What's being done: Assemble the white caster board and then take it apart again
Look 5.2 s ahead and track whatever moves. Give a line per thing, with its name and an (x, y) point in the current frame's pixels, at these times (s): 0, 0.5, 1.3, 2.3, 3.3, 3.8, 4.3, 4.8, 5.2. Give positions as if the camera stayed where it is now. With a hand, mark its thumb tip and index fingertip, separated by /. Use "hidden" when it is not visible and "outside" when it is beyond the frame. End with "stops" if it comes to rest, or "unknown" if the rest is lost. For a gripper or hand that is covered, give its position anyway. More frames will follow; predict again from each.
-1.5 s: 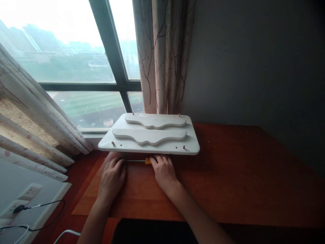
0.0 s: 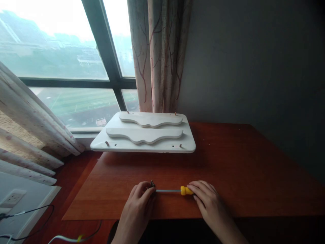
white caster board: (145, 132) (145, 132) (146, 132) (171, 148) stops
white scalloped rail: (151, 119) (151, 119) (151, 119) (151, 119) (151, 119) (151, 119) (173, 134) (173, 132) (173, 129)
bunch of dark screws: (152, 186) (152, 189) (151, 193) stops
left hand: (152, 195)/(157, 191) (150, 197)/(155, 189) (108, 142)/(108, 142) (129, 167)/(130, 165) (130, 174)/(131, 171) (134, 140)/(134, 139) (143, 135)/(144, 130) (142, 133)/(141, 128) (142, 129)/(143, 127)
right hand: (199, 194)/(186, 187) (195, 195)/(187, 185) (180, 144)/(180, 147) (219, 171)/(217, 173) (221, 173)/(218, 174) (216, 146)/(214, 145) (204, 138)/(206, 133) (206, 135)/(206, 130) (204, 133)/(202, 131)

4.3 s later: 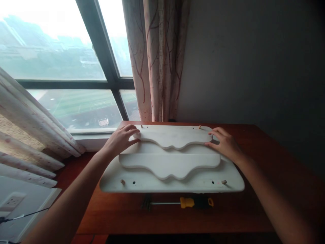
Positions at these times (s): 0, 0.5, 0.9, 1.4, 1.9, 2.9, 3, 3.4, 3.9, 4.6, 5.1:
white scalloped rail: (172, 137) (172, 135) (172, 131) (171, 130) (171, 122) (171, 119) (171, 120) (171, 121) stops
left hand: (139, 139)/(141, 133) (139, 136)/(138, 131) (139, 133)/(140, 130) (139, 131)/(141, 128) (140, 122)/(140, 119) (143, 120)/(141, 118) unknown
right hand: (206, 142)/(207, 136) (208, 138)/(208, 133) (205, 136)/(203, 133) (204, 132)/(201, 128) (203, 124)/(202, 122) (199, 118)/(200, 117) (200, 119)/(200, 118) (200, 121)/(201, 119) (201, 123)/(201, 121) stops

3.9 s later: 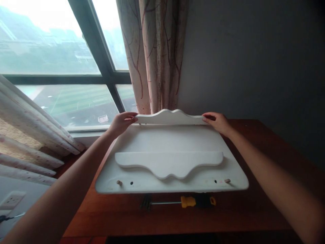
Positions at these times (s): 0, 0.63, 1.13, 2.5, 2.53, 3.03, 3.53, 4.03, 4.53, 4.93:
right hand: (202, 119)/(202, 117) (202, 120)/(201, 118) (202, 120)/(200, 118) (202, 113)/(202, 112) (202, 113)/(202, 112) (201, 114)/(202, 113) (203, 119)/(202, 117) (203, 121)/(200, 118) (203, 121)/(199, 119) (210, 136)/(205, 131)

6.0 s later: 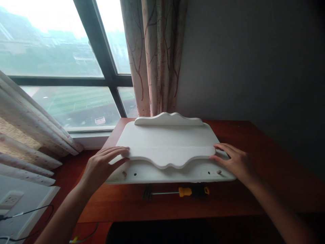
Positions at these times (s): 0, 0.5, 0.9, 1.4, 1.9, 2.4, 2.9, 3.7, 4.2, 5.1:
white scalloped rail: (170, 155) (170, 145) (169, 145) (170, 156) (171, 160) (173, 161) (174, 169) stops
left hand: (128, 160)/(128, 152) (130, 150)/(130, 143) (128, 145)/(129, 141) (129, 156)/(129, 156) (129, 160)/(130, 161) (129, 161)/(130, 160) (124, 173)/(125, 164) (123, 177)/(124, 167) stops
right hand: (212, 156)/(214, 147) (210, 147)/(208, 143) (211, 143)/(208, 145) (214, 153)/(218, 163) (216, 156)/(218, 165) (218, 158)/(215, 161) (227, 171)/(223, 165) stops

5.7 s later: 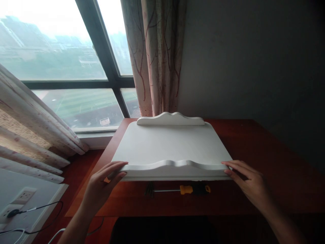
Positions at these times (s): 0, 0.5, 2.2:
left hand: (125, 173)/(126, 165) (125, 173)/(126, 165) (122, 154)/(123, 149)
right hand: (226, 171)/(222, 165) (226, 171)/(221, 164) (222, 153)/(222, 148)

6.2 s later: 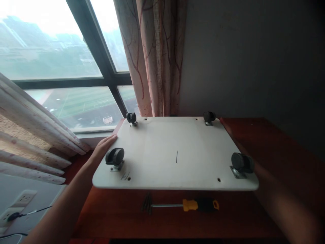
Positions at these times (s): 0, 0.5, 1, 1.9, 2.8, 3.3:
left hand: (120, 135)/(121, 136) (119, 137)/(120, 139) (112, 149)/(116, 145) (98, 169)/(107, 159) (147, 212)/(153, 203) (148, 214)/(154, 202)

